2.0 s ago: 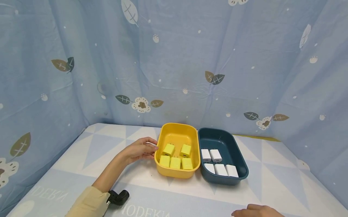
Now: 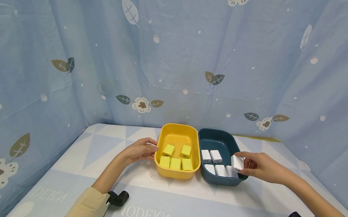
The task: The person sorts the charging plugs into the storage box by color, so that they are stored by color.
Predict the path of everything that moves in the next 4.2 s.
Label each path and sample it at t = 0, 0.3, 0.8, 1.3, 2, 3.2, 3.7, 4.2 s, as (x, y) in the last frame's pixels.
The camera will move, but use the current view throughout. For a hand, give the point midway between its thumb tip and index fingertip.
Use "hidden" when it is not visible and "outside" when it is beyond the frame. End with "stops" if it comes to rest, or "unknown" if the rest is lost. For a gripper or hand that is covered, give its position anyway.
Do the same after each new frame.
white charging plug: (238, 163) (234, 158) (231, 153) (229, 152) (227, 157) stops
right hand: (235, 165) (232, 160) (229, 154) (227, 153) (227, 154) (231, 153) stops

